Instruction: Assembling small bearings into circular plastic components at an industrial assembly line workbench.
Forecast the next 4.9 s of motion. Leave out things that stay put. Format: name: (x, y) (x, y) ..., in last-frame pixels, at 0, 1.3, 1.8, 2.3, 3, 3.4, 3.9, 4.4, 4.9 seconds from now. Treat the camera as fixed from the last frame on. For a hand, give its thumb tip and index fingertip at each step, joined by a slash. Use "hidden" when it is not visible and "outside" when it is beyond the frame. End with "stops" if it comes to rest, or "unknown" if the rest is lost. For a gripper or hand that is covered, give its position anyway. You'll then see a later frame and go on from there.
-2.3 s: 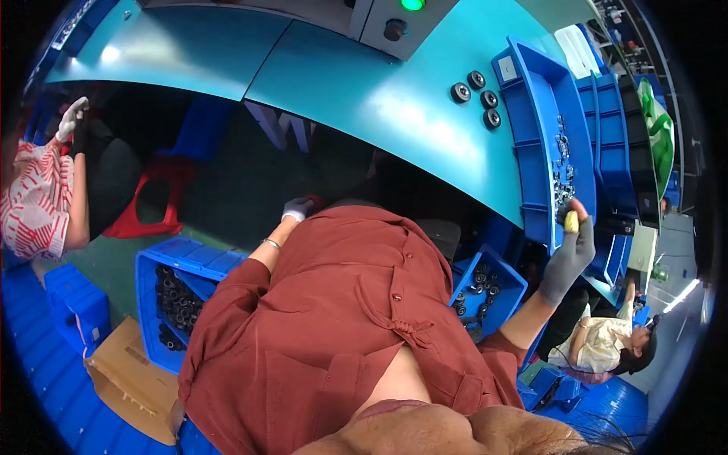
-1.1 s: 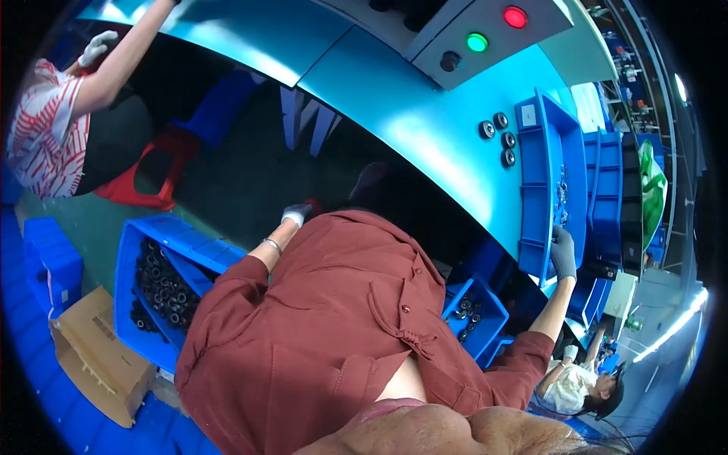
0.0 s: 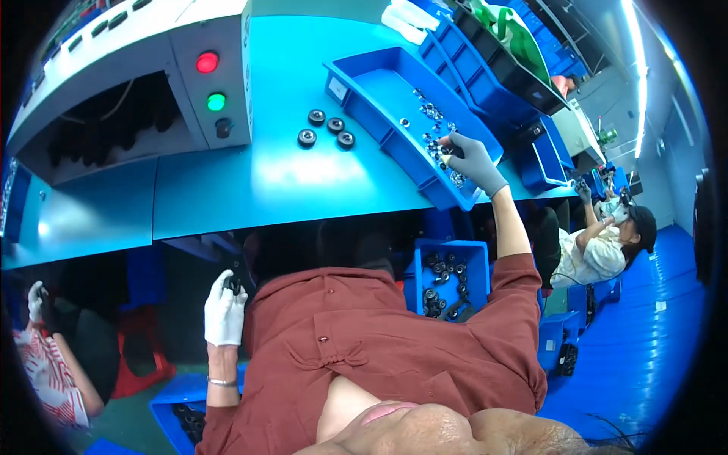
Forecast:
black plastic ring wheel: (234, 284) (353, 166) (350, 169) (350, 173) (352, 174) (355, 172) (356, 175) (362, 181) (366, 197)
small silver bearing: hidden (426, 174) (389, 182) (377, 187) (377, 185) (382, 180) (384, 166) (390, 175) (368, 195)
left hand: (228, 288)/(230, 272) (348, 169)/(353, 158) (348, 172)/(347, 157) (339, 174)/(346, 162) (336, 173)/(354, 163) (345, 175)/(354, 161) (348, 176)/(355, 163) (356, 187)/(362, 170) (359, 210)/(359, 187)
right hand: (451, 157)/(445, 144) (434, 185)/(427, 165) (401, 195)/(390, 172) (382, 197)/(376, 180) (380, 194)/(376, 179) (384, 189)/(382, 174) (387, 177)/(385, 159) (393, 186)/(391, 169) (380, 204)/(379, 187)

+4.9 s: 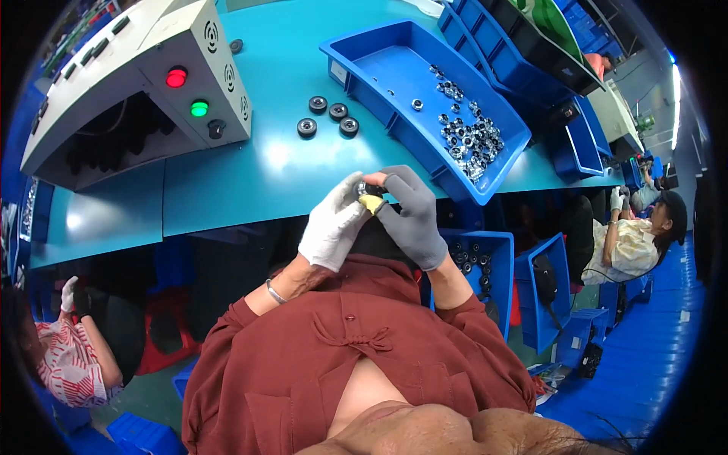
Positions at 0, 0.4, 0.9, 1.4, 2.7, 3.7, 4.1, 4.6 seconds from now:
black plastic ring wheel: (364, 190) (360, 195) (354, 201) (350, 204) (396, 180) (355, 162) (347, 165) (348, 166)
small silver bearing: (363, 189) (359, 196) (354, 205) (353, 208) hidden hidden hidden (349, 170)
left hand: (356, 204)/(360, 177) (348, 198)/(356, 186) (352, 212)/(349, 191) (351, 213)/(344, 201) (395, 186)/(394, 172) (355, 170)/(351, 157) (350, 173)/(348, 163) (350, 171)/(347, 162)
right hand: (377, 197)/(375, 180) (366, 213)/(360, 200) (365, 214)/(359, 191) (361, 214)/(354, 194) (408, 197)/(411, 176) (376, 169)/(366, 157) (369, 170)/(360, 157) (367, 164)/(357, 159)

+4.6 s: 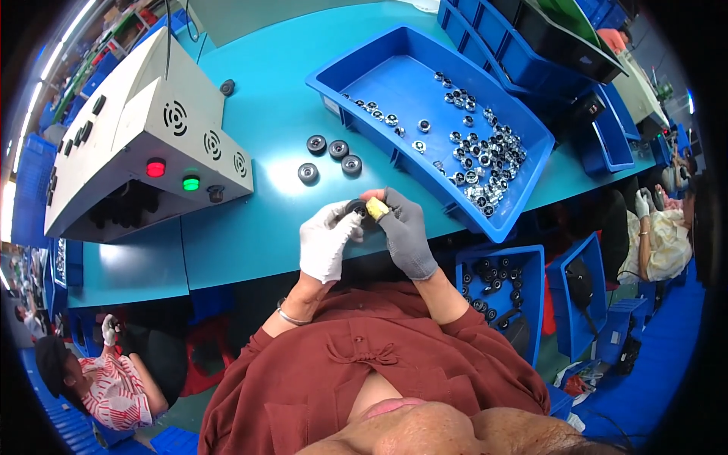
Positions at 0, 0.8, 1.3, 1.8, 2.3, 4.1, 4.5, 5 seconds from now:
black plastic ring wheel: (356, 209) (358, 206) (363, 217) (365, 220) (367, 223) (374, 222) (369, 220) (369, 217)
small silver bearing: (357, 214) (360, 207) (362, 212) (365, 217) (368, 223) (376, 223) (370, 220) (369, 217)
left hand: (358, 216)/(356, 203) (360, 213)/(351, 190) (353, 214)/(360, 208) (345, 204)/(371, 210) (347, 212)/(374, 207) (371, 224)/(378, 218) (348, 210)/(372, 211) (346, 208)/(375, 206)
right hand: (375, 206)/(364, 201) (373, 199)/(361, 198) (369, 231)/(362, 199) (371, 232)/(362, 207) (372, 236)/(363, 212) (382, 232)/(372, 208) (377, 232)/(368, 206) (374, 231)/(372, 202)

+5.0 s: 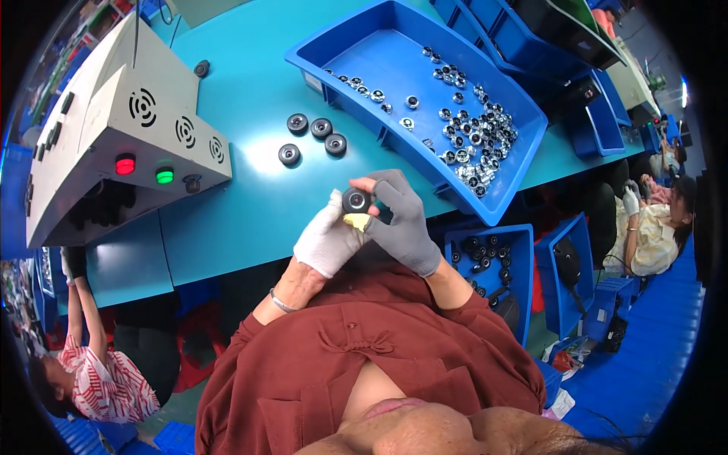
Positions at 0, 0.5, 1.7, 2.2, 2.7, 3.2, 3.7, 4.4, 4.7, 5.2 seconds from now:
black plastic ring wheel: (356, 200) (348, 196) (324, 194) (312, 149) stops
small silver bearing: (356, 200) (350, 197) (326, 197) (316, 173) (307, 149) stops
black plastic ring wheel: hidden hidden hidden hidden (165, 197) (292, 203) (322, 196) (329, 201) (337, 195) (339, 197)
small silver bearing: (412, 101) (412, 101) (412, 101) (412, 101) (412, 101) (419, 103) (364, 202) (347, 205) (341, 194) (340, 195)
left hand: (331, 191)/(361, 188) (345, 206)/(339, 190) (325, 199)/(323, 188) (161, 175)/(151, 164) (167, 199)/(172, 200) (271, 210)/(292, 198) (300, 200)/(323, 190) (342, 213)/(292, 173) (331, 206)/(325, 188) (324, 200)/(342, 187)
right hand: (361, 215)/(359, 184) (363, 206)/(342, 185) (342, 200)/(330, 187) (330, 164)/(316, 152) (456, 107)/(446, 94) (429, 108)/(421, 99) (381, 211)/(368, 189) (357, 211)/(344, 193) (348, 204)/(346, 183) (351, 203)/(351, 188)

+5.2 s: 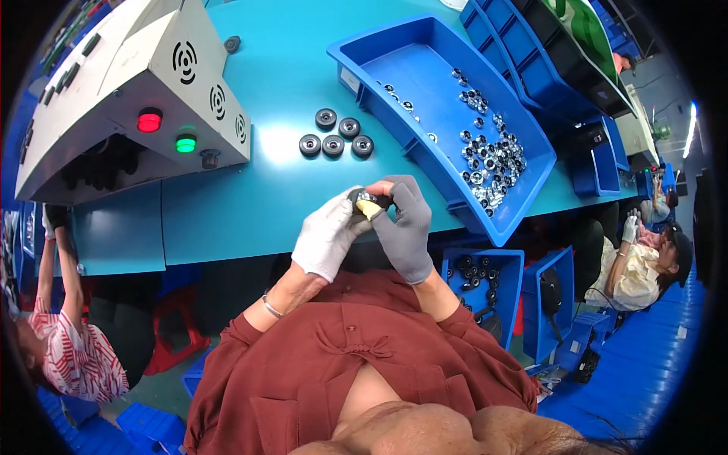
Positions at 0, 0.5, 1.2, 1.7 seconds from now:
black plastic ring wheel: (358, 198) (359, 201) (358, 201) (336, 192)
small silver bearing: (364, 197) (362, 202) (363, 207) (339, 196)
left hand: (344, 199)/(361, 189) (364, 215)/(360, 199) (362, 213)/(366, 196) (340, 194)/(338, 178)
right hand: (369, 206)/(373, 191) (373, 219)/(370, 208) (367, 215)/(371, 194) (350, 199)/(352, 180)

